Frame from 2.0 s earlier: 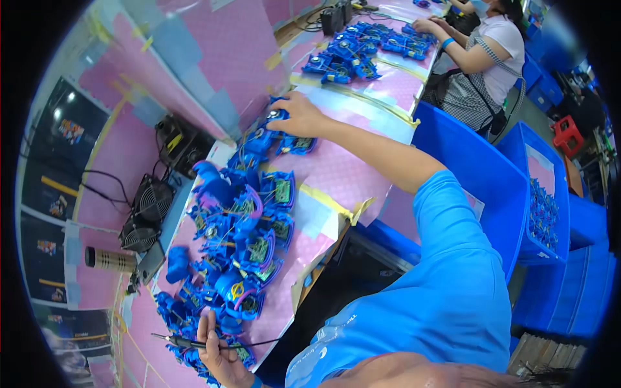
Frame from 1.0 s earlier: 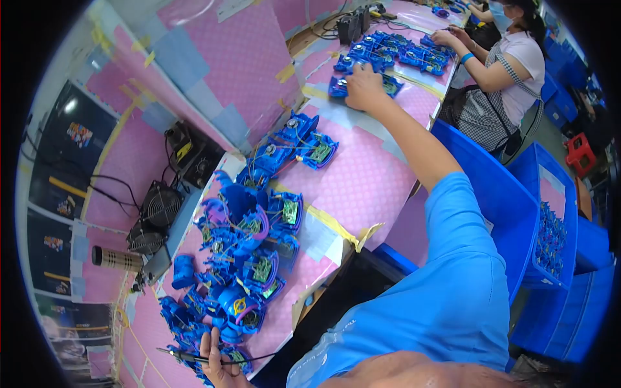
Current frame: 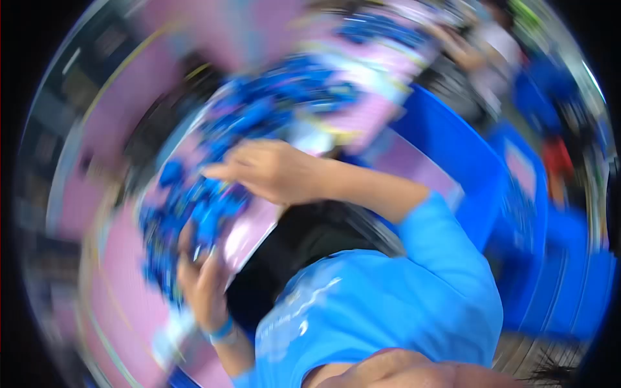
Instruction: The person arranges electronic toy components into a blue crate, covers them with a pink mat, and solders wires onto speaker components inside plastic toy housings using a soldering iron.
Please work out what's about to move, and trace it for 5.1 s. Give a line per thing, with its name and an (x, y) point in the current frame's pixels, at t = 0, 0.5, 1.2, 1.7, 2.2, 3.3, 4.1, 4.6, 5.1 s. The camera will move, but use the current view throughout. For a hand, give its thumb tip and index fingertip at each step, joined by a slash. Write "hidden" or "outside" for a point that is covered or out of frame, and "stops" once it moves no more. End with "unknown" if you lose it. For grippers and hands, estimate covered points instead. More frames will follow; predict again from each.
black soldering iron: (175, 255) (172, 248) (165, 220) (174, 259) (172, 269) (191, 281) (192, 282) (188, 280) (188, 285)
blue toy housing with speaker and circuit board: hidden (156, 295) (162, 275) (184, 293) (191, 285) stops
left hand: (217, 254)/(195, 226) (165, 317)/(149, 307) (170, 293)/(163, 275) (189, 318)/(177, 313) (176, 316)/(170, 302) (180, 299)/(160, 298) (180, 297)/(159, 298) (180, 303)/(161, 303) (180, 304)/(160, 305)
right hand: (251, 186)/(215, 177) (204, 283)/(187, 270) (199, 247)/(177, 238) (215, 293)/(190, 277) (199, 291)/(187, 288) (206, 282)/(196, 282) (203, 283)/(196, 281) (201, 281)/(193, 280) (197, 284)/(191, 283)

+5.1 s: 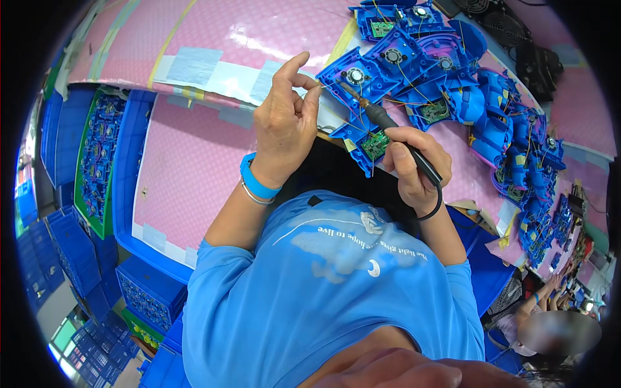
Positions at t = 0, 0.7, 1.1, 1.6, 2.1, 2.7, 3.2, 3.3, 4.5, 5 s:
black soldering iron: (384, 121) (390, 125) (396, 128) (386, 122) (389, 123) (394, 125) (417, 128) (416, 132) (401, 123) (430, 127)
thin solder wire: (323, 86) (321, 113) (320, 129) (320, 129) (320, 129) (320, 129) (319, 133) (319, 137) (334, 128) (337, 127)
left hand: (317, 90)/(305, 56) (310, 99)/(308, 66) (323, 102)/(336, 93) (328, 101)/(334, 92) (328, 102)/(333, 93) (327, 103)/(332, 93) (325, 109)/(334, 99) (324, 115)/(333, 104) (340, 102)/(350, 90) (339, 102)/(348, 92)
right hand: (397, 144)/(390, 129) (401, 150)/(396, 133) (410, 155)/(404, 136) (396, 144)/(390, 129) (400, 149)/(396, 131) (407, 158)/(403, 133) (424, 173)/(419, 140) (424, 170)/(420, 142) (414, 148)/(411, 126) (440, 173)/(434, 138)

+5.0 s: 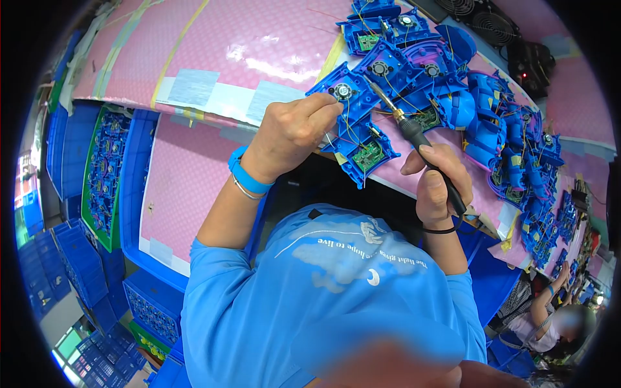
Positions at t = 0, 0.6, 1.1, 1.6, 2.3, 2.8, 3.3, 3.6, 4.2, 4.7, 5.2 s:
black soldering iron: (415, 136) (466, 138) (454, 108) (443, 100) (397, 130) (375, 133) (368, 130) (372, 130) (357, 125) (361, 126) (363, 126)
blue toy housing with speaker and circuit board: (351, 123) (355, 121) (225, 47) (214, 49) stops
blue toy housing with speaker and circuit board: (397, 90) (397, 90) (397, 90) (394, 96) (347, 112) (342, 113) stops
thin solder wire: (329, 142) hidden hidden hidden hidden hidden hidden (308, 92) (306, 92) (306, 107) (306, 122)
left hand: (329, 117)/(337, 107) (332, 149)/(348, 131) (217, 61)/(233, 48) (366, 101)/(382, 92) (300, 105)/(304, 85) (308, 104)/(305, 77) (310, 100)/(305, 73) (304, 98)/(295, 72) (303, 99)/(294, 71) (281, 112)/(283, 87) (309, 113)/(310, 103)
right hand: (428, 181)/(420, 146) (471, 179)/(469, 148) (438, 135)/(446, 118) (429, 123)/(432, 106) (398, 159)/(394, 145) (379, 160)/(378, 145) (377, 155)/(371, 140) (386, 158)/(378, 141) (370, 148)/(361, 133) (373, 150)/(364, 133) (376, 147)/(368, 131)

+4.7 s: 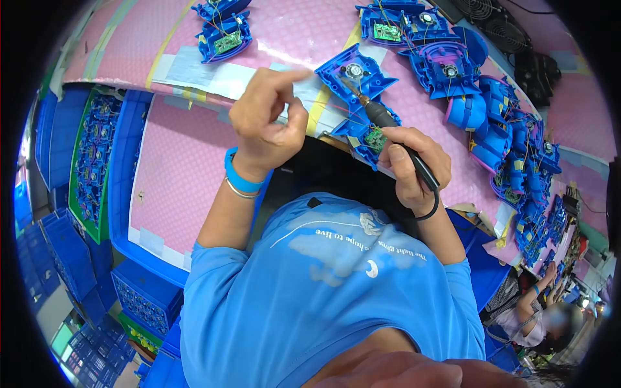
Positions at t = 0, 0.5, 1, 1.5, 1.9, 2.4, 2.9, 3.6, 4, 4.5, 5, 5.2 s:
black soldering iron: (384, 120) (387, 120) (385, 117) (384, 117) (387, 119) (399, 127) (400, 124) (401, 121) (408, 124) (421, 127) (439, 130) (441, 126)
blue toy housing with speaker and circuit board: (360, 104) (360, 104) (360, 104) (360, 104) (360, 104) (360, 104) (360, 104) (360, 104) (360, 104) (362, 105) (297, 53) (241, 28)
thin solder wire: (324, 94) (324, 110) (328, 104) (326, 104) (326, 103) hidden hidden hidden hidden hidden hidden hidden
left hand: (298, 98)/(305, 71) (326, 101)/(331, 91) (324, 98)/(329, 88) (323, 98)/(329, 88) (324, 97)/(327, 89) (314, 107)/(332, 97) (335, 107)/(347, 97) (339, 100)/(344, 90) (342, 99)/(344, 90) (333, 127)/(340, 108) (258, 47)/(281, 43) (208, 30)/(223, 22)
right hand: (395, 146)/(387, 128) (399, 143)/(391, 125) (396, 141)/(388, 123) (396, 142)/(388, 124) (399, 145)/(391, 126) (411, 154)/(404, 134) (413, 153)/(407, 132) (412, 151)/(407, 131) (417, 155)/(413, 135) (432, 159)/(428, 138) (448, 159)/(445, 139) (449, 155)/(445, 135)

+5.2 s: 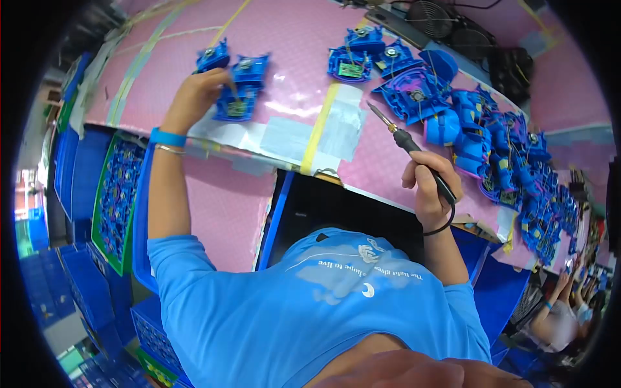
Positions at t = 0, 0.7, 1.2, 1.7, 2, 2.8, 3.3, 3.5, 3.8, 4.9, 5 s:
black soldering iron: (408, 145) (434, 129) (377, 142) (374, 145) (371, 150) (362, 160) (366, 158) (358, 156) (355, 154) (364, 153) (364, 154)
blue toy housing with speaker and circuit board: (242, 88) (202, 86) stops
blue toy housing with speaker and circuit board: (355, 54) (363, 52) (332, 138) (338, 147) (326, 146) stops
thin solder wire: hidden hidden hidden hidden hidden hidden hidden (305, 132) (306, 133) (307, 180) (308, 182)
left hand: (215, 91)/(227, 84) (335, 59)/(350, 51) (320, 164)/(335, 146) (310, 138)/(315, 114) (306, 129)/(306, 107) (311, 137)/(304, 115) (302, 137)/(294, 114) (301, 139)/(291, 115) (302, 139)/(291, 115) (309, 167)/(312, 158) (310, 161)/(312, 153)
right hand: (419, 169)/(413, 152) (441, 156)/(438, 138) (356, 202)/(372, 149) (358, 193)/(369, 154) (379, 177)/(374, 164) (372, 181)/(366, 169) (375, 185)/(372, 173) (373, 178)/(364, 166) (368, 175)/(359, 163) (379, 176)/(370, 162) (380, 176)/(371, 162)

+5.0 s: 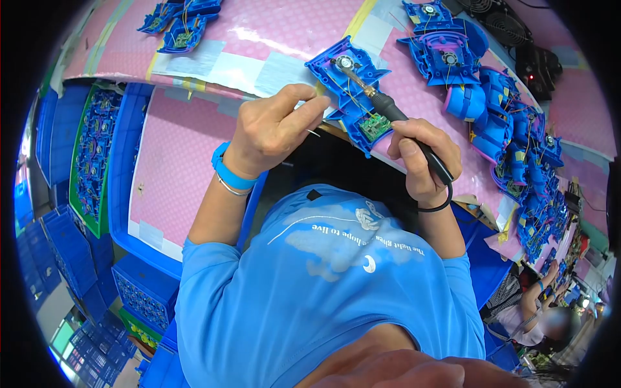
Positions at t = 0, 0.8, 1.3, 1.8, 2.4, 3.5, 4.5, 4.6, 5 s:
black soldering iron: (390, 111) (371, 103) (376, 105) (384, 110) (388, 113) (396, 111) (471, 121) (482, 109) (489, 68)
blue toy housing with speaker and circuit board: (355, 95) (355, 95) (355, 95) (355, 95) (355, 95) (355, 95) (216, 10) (218, 9) (229, 0)
thin solder wire: (313, 133) (311, 109) (308, 107) (307, 102) (325, 108) (325, 97) hidden hidden hidden
left hand: (318, 108)/(323, 99) (319, 87)/(318, 80) (316, 89)/(316, 81) (314, 88)/(317, 78) (329, 89)/(334, 79) (327, 92)/(333, 80) (194, 11)/(209, 1) (249, 1)/outside (409, 40)/(427, 27)
right hand: (404, 140)/(397, 122) (383, 129)/(375, 113) (390, 132)/(381, 116) (398, 138)/(390, 119) (399, 141)/(393, 124) (409, 145)/(404, 123) (471, 146)/(472, 129) (480, 137)/(482, 120) (454, 97)/(480, 70)

